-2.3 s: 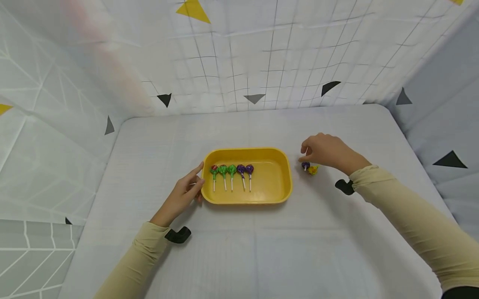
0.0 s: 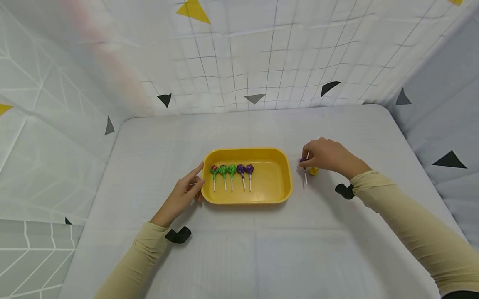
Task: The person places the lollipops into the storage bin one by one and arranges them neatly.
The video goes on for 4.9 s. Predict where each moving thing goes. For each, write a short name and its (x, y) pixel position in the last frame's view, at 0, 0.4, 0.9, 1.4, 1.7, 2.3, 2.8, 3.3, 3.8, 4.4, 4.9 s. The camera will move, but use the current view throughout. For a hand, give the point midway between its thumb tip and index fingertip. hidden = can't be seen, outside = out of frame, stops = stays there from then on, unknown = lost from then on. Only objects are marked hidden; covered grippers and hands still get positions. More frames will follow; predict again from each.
purple lollipop: (304, 168) (303, 164) (299, 161) (294, 159) (291, 159) (281, 163) (273, 168) (265, 172) (262, 174) (259, 174) (257, 174)
right hand: (307, 165) (306, 161) (302, 158) (297, 158) (295, 157) (285, 162) (277, 164) (268, 169) (266, 170) stops

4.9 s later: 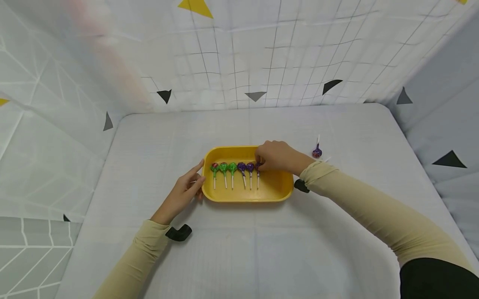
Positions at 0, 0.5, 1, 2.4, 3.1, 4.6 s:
right hand: (264, 168) (264, 168) (264, 166) (291, 150) (312, 149) (319, 150)

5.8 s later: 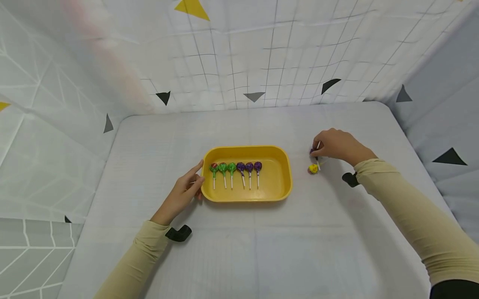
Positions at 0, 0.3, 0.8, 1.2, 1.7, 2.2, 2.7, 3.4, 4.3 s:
purple lollipop: (315, 154) (315, 154) (310, 152) (305, 153) (294, 153) (289, 157) (283, 163) (272, 168) (267, 170)
right hand: (319, 156) (319, 155) (314, 151) (310, 152) (299, 151) (292, 155) (284, 161) (275, 166) (271, 169)

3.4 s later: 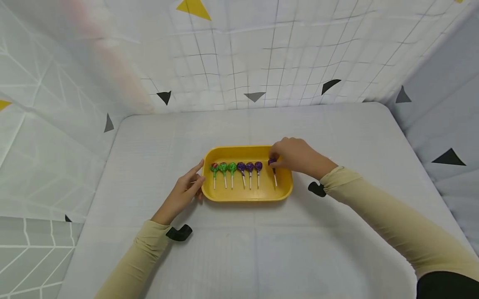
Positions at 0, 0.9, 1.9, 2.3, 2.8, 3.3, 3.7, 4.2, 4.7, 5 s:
right hand: (275, 166) (272, 168) (271, 169) (272, 168) (271, 167) (271, 166) (273, 163) (285, 158) (303, 162) (309, 165)

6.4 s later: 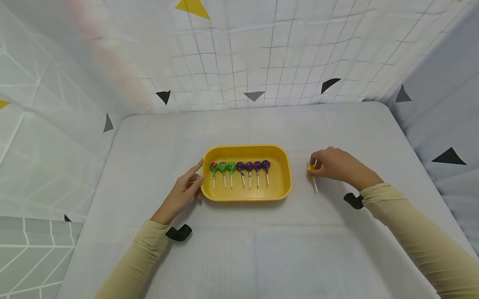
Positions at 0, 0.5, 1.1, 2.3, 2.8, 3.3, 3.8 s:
yellow lollipop: (311, 172) (311, 172) (308, 166) (284, 160) (276, 160) (274, 167) (273, 169)
right hand: (316, 173) (316, 173) (313, 166) (289, 159) (280, 159) (276, 160) (278, 164)

